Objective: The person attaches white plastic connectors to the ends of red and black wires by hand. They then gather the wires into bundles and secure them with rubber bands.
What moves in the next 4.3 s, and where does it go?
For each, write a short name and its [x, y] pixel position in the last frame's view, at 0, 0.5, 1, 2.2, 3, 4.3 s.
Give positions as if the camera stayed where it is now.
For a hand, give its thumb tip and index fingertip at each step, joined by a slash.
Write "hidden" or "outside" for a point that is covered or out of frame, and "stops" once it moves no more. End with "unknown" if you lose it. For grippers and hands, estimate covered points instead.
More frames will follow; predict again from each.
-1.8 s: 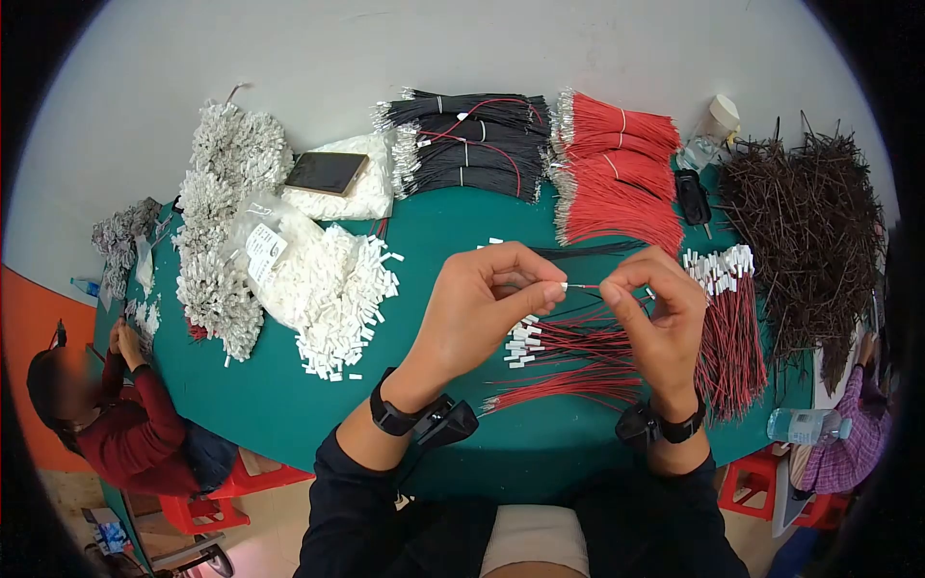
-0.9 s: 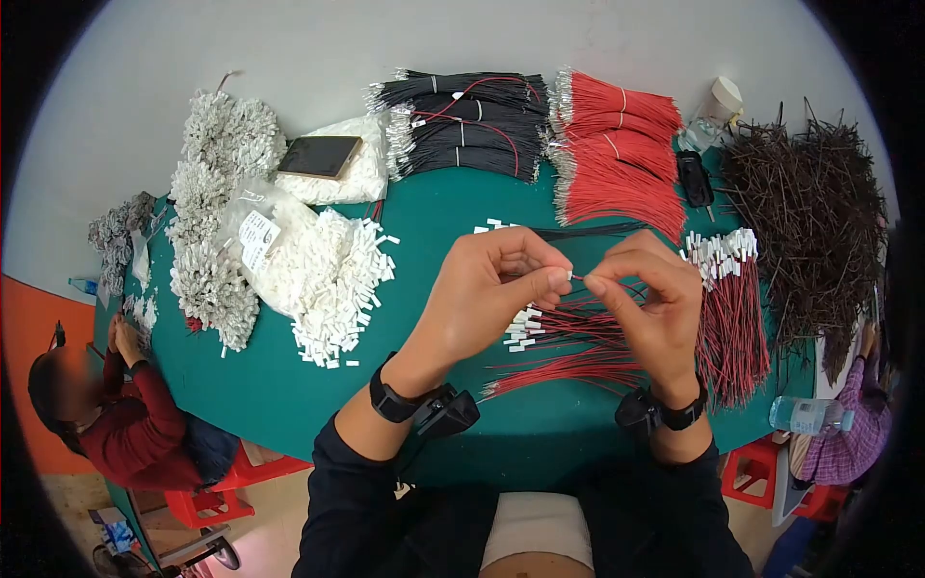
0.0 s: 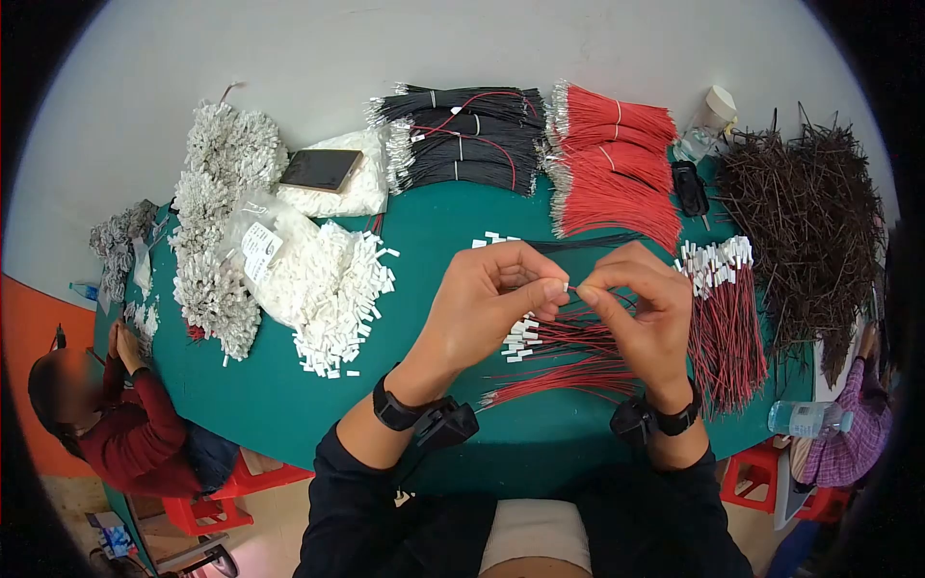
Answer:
left hand: [558, 286]/[559, 280] [558, 278]/[563, 273] [525, 281]/[524, 282] [523, 323]/[522, 311] [524, 331]/[527, 319] [500, 322]/[507, 329]
right hand: [583, 292]/[592, 285] [584, 287]/[588, 280] [589, 295]/[592, 287] [555, 323]/[560, 318] [559, 331]/[561, 322] [563, 320]/[556, 313]

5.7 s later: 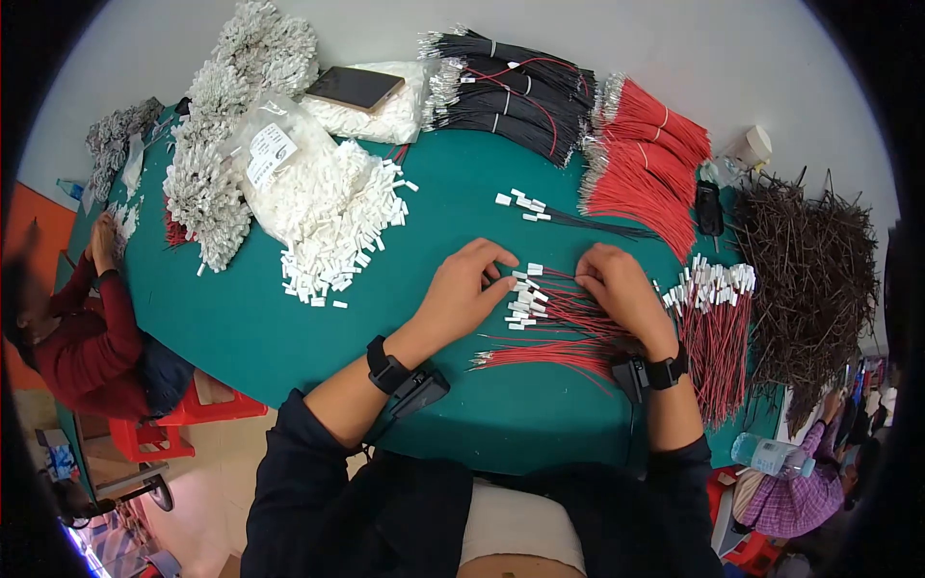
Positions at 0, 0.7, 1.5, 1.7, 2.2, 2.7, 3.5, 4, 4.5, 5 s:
bundle of red and black wires with white connectors: [575, 305] [565, 314] [561, 301] [559, 309] [616, 266] [589, 296] [596, 322] [597, 324] [600, 330] [586, 304]
red and black wire pair with white connector: hidden hidden hidden hidden hidden hidden [646, 254] [647, 260] [645, 260] [676, 272]
left hand: [510, 281]/[513, 262] [515, 283]/[524, 267] [526, 270]/[532, 247] [510, 256]/[511, 233] [511, 232]/[503, 202] [590, 226]/[615, 258] [628, 281]/[651, 297] [630, 278]/[642, 299] [631, 280]/[645, 302] [601, 234]/[623, 255]
right hand: [583, 282]/[587, 273] [574, 330]/[577, 316] [567, 321]/[575, 310] [573, 323]/[575, 316] [617, 285]/[624, 269] [644, 310]/[651, 249] [661, 270]/[647, 264] [654, 269]/[643, 264] [646, 275]/[638, 269] [675, 289]/[671, 288]

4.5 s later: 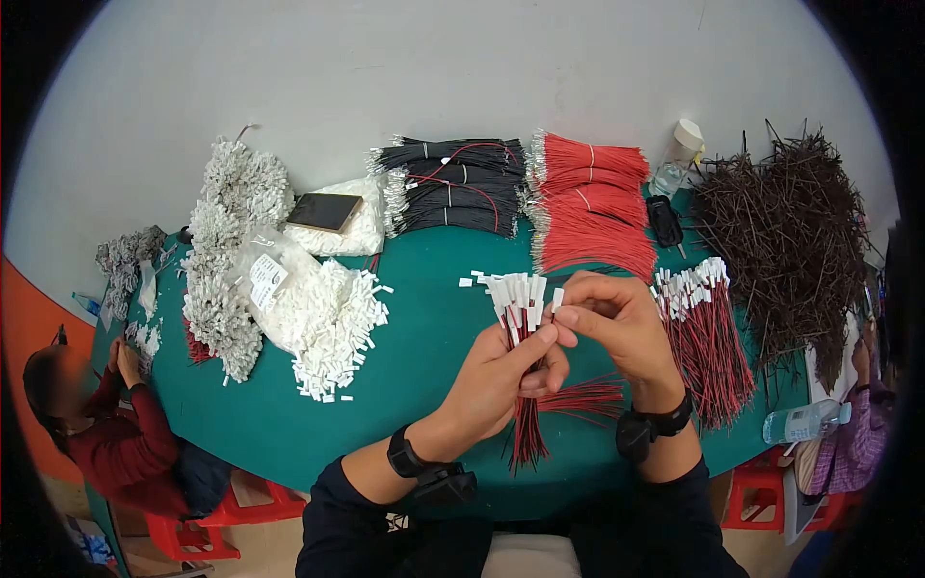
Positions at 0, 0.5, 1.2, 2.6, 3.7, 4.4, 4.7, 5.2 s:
bundle of red and black wires with white connectors: [523, 370] [504, 352] [516, 357] [532, 358] [494, 347] [495, 349] [495, 349] [507, 352]
red and black wire pair with white connector: [558, 301] [586, 301] [550, 312] [547, 301] [569, 313] [578, 302] [578, 301] hidden
left hand: [548, 322]/[570, 336] [509, 293]/[537, 303] [520, 300]/[525, 308] [523, 302]/[551, 284] [515, 297]/[538, 288] [509, 293]/[526, 293] [505, 293]/[524, 293] [511, 290]/[534, 294]
right hand: [561, 313]/[556, 310] [587, 316]/[588, 316] [568, 313]/[559, 325] [539, 325]/[534, 321] [552, 332]/[554, 350] [553, 325]/[546, 338] [554, 322]/[545, 339] [518, 343]/[523, 319]

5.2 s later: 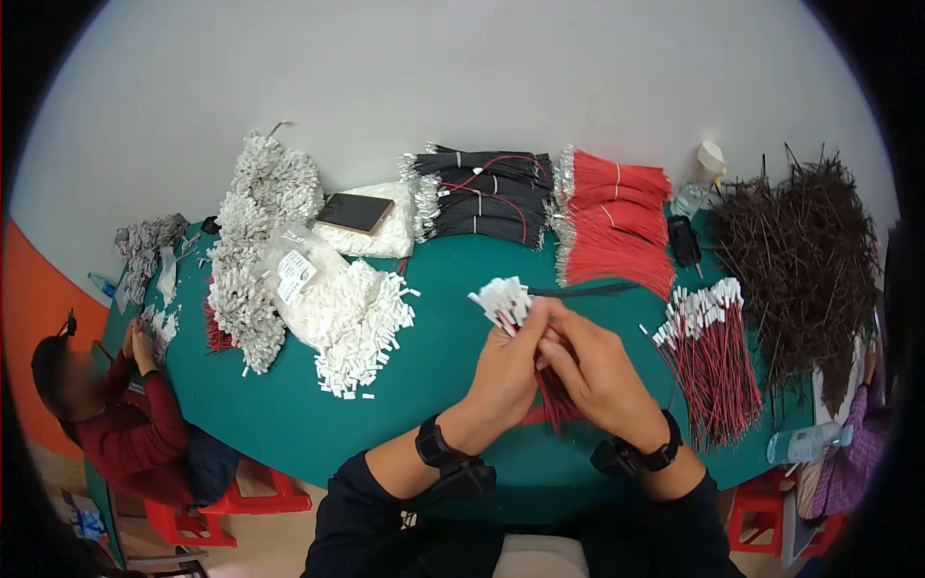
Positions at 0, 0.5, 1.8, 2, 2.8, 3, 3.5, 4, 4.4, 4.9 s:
bundle of red and black wires with white connectors: [538, 357] [543, 352] [686, 354] [665, 362] stops
small bunch of black wires with white connectors: [574, 292] [574, 292] [574, 292] [574, 292] [554, 340] [550, 340] [564, 353] stops
black wire with white connector: hidden hidden hidden hidden hidden hidden [492, 362] [495, 372] [507, 360] [523, 376]
red wire: hidden hidden hidden hidden hidden hidden hidden [522, 415] [545, 379] [554, 379]
left hand: [541, 300]/[562, 305] [471, 266]/[500, 252] [508, 424]/[508, 391] [512, 418]/[508, 390] [504, 392]/[494, 384] [501, 389]/[492, 382] [488, 369]/[482, 354] [488, 375]/[483, 365] [499, 364]/[504, 356] [512, 377]/[517, 372]
right hand: [546, 351]/[551, 328] [556, 374]/[566, 379] [692, 353]/[702, 340] [617, 343]/[617, 321] [556, 337]/[543, 308] [552, 337]/[535, 301] [559, 391]/[553, 369] [527, 419]/[528, 409] [545, 384]/[545, 377] [555, 383]/[558, 373]

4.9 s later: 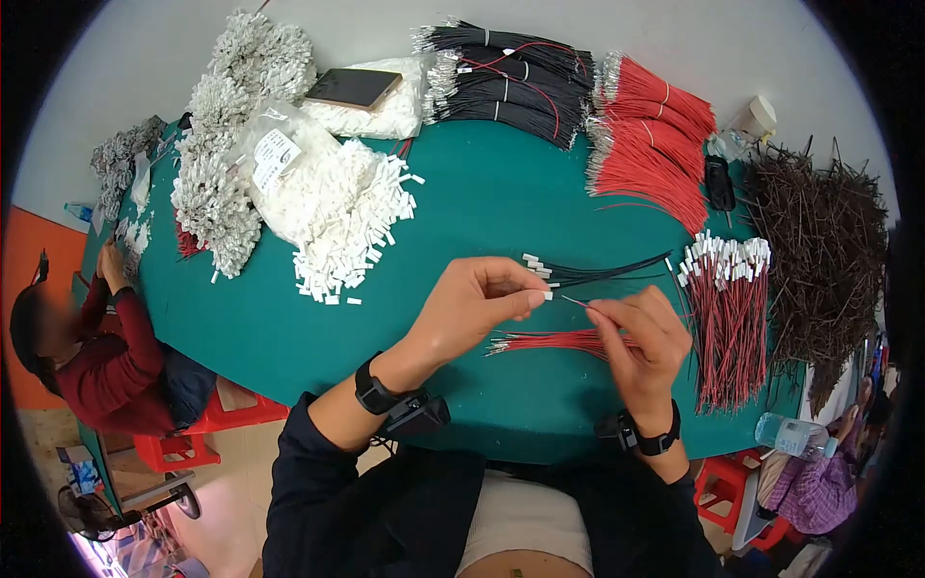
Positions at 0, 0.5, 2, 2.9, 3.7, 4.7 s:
small bunch of black wires with white connectors: [590, 273] [590, 273] [590, 273] [590, 273] [578, 299] [581, 291]
black wire with white connector: [548, 295] [550, 300] [555, 302] [566, 305] [616, 247] [616, 247]
red wire: [585, 305] [582, 306] [581, 307] [587, 308] [616, 247] [616, 247]
left hand: [539, 297]/[543, 290] [543, 303]/[546, 299] [546, 306]/[549, 301] [553, 307]/[556, 305] [524, 287]/[528, 270] [526, 277]/[527, 281]
right hand: [591, 312]/[600, 302] [589, 317]/[598, 306] [586, 318]/[594, 307] [580, 317]/[585, 303] [587, 312]/[589, 295] [579, 323]/[581, 307]

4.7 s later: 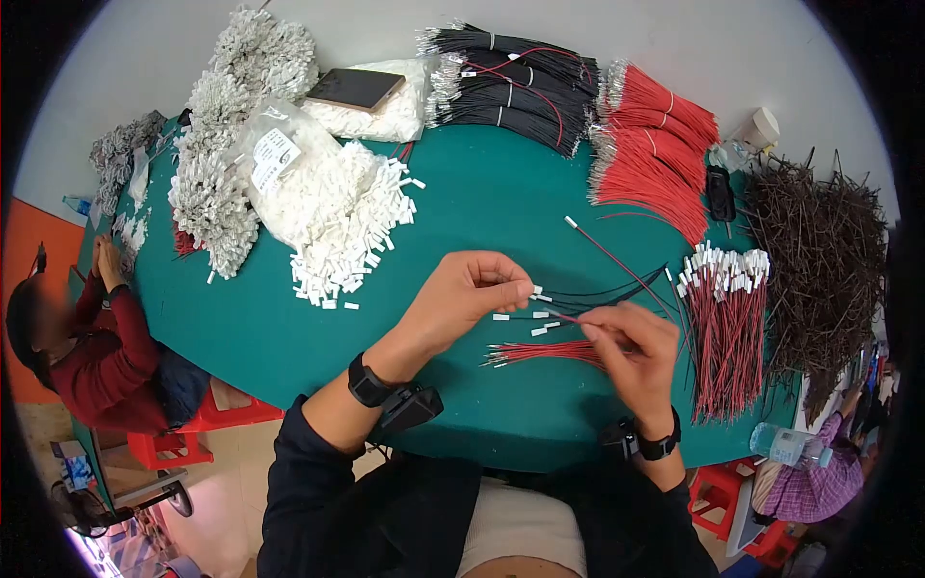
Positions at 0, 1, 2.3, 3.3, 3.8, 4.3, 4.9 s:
black wire with white connector: [536, 290] [549, 310] [558, 320] [553, 319] [604, 272] stops
red wire: [577, 319] [581, 312] [571, 320] [564, 321] [604, 272] stops
left hand: [527, 287]/[528, 291] [542, 306]/[537, 309] [550, 320]/[544, 318] [546, 320]/[539, 317] [527, 285]/[528, 264] [527, 309]/[527, 296] [529, 293]/[534, 282]
right hand: [579, 334]/[582, 319] [588, 319]/[594, 307] [575, 326]/[583, 317] [572, 327]/[578, 316] [621, 280]/[623, 262] [577, 326]/[582, 312] [555, 355]/[559, 346]

